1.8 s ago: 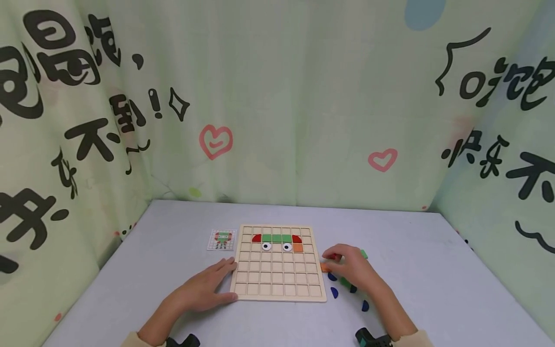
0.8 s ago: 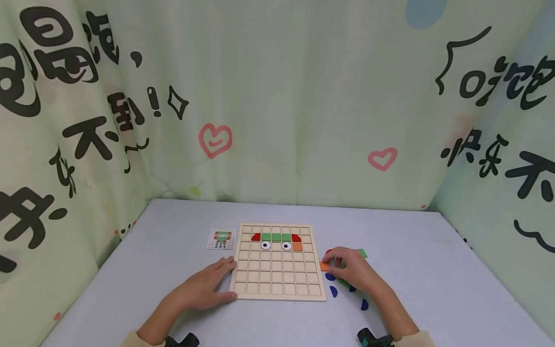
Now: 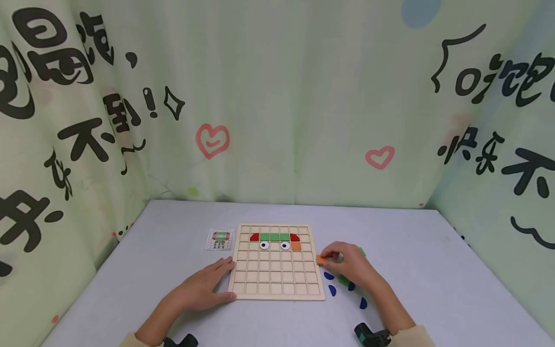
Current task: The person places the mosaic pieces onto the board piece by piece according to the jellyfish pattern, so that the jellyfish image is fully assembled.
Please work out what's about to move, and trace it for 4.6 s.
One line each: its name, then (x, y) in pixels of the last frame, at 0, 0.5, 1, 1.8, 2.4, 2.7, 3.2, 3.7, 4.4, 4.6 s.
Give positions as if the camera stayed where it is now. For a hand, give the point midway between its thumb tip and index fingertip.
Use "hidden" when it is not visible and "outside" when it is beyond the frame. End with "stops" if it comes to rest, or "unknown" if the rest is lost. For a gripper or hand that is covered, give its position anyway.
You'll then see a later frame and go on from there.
orange square tile: (321, 260) (307, 256) (296, 253) (285, 250) (276, 248) (271, 248) (265, 248) (259, 247) (253, 246) (253, 246)
right hand: (327, 258) (314, 254) (302, 251) (292, 249) (284, 248) (279, 248) (273, 247) (267, 246) (262, 245) (262, 245)

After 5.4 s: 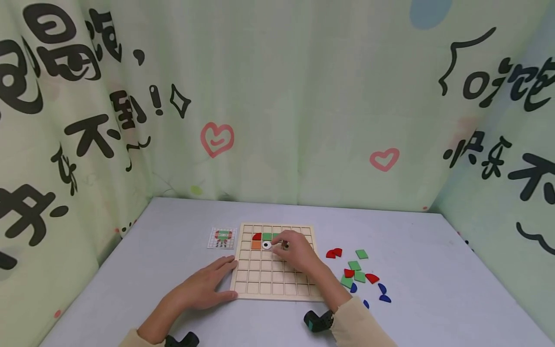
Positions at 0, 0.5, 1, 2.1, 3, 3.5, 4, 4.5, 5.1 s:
red quarter-circle tile: (338, 253) (338, 253) hidden (337, 251) (336, 254) (336, 256) (334, 253) (326, 253) (313, 255)
right hand: (279, 246) (293, 251) (310, 251) (336, 250) (339, 252) (341, 255) (339, 252) (333, 253) (319, 254)

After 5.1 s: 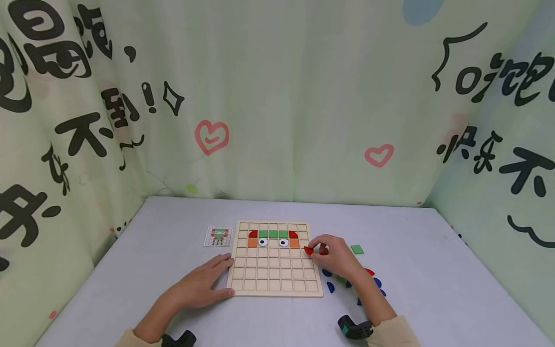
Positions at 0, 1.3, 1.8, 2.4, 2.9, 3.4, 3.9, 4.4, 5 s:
red quarter-circle tile: (309, 251) (255, 254) (252, 250) stops
right hand: (316, 250) (264, 254) (262, 250) (272, 251) (287, 251) (311, 253) (341, 251) (354, 256) (352, 257)

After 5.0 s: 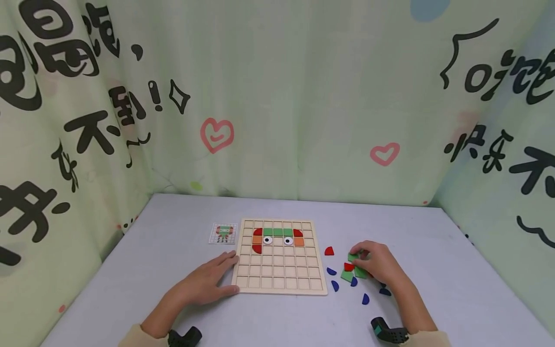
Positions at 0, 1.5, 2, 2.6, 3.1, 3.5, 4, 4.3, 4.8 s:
green square tile: (353, 257) (284, 251) (272, 252) (266, 249) stops
right hand: (356, 256) (291, 249) (278, 251) (276, 249) (280, 251) (294, 251) (310, 253) (321, 253) (343, 258)

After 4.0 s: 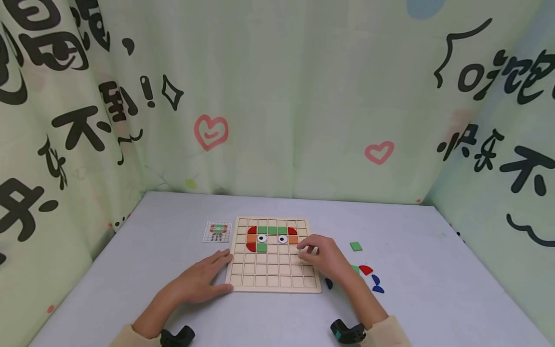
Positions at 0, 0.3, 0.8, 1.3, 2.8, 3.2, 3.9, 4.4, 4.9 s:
green square tile: (356, 269) (355, 269) (354, 268) (354, 268) (341, 262) (325, 257) (292, 253) (278, 253) (271, 248)
right hand: (305, 251) (315, 251) (337, 256) (356, 263) (345, 260) (329, 255) (299, 252) (285, 252) (279, 248)

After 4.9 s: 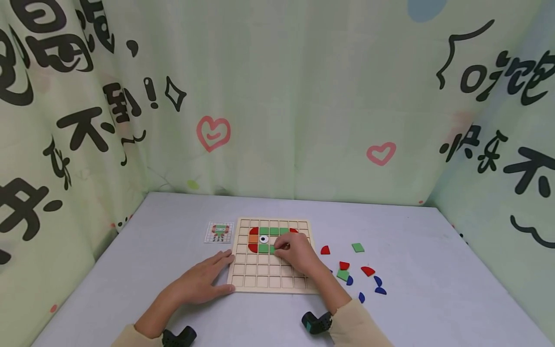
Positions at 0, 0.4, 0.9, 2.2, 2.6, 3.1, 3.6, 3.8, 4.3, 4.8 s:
green square tile: (358, 248) (358, 248) (358, 248) (358, 248) (358, 247) (354, 248) (348, 245) (337, 244) (311, 245) (290, 249)
right hand: (281, 249) (282, 250) (300, 247) (352, 244) (361, 246) (359, 247) (353, 243) (344, 243) (317, 243) (296, 247)

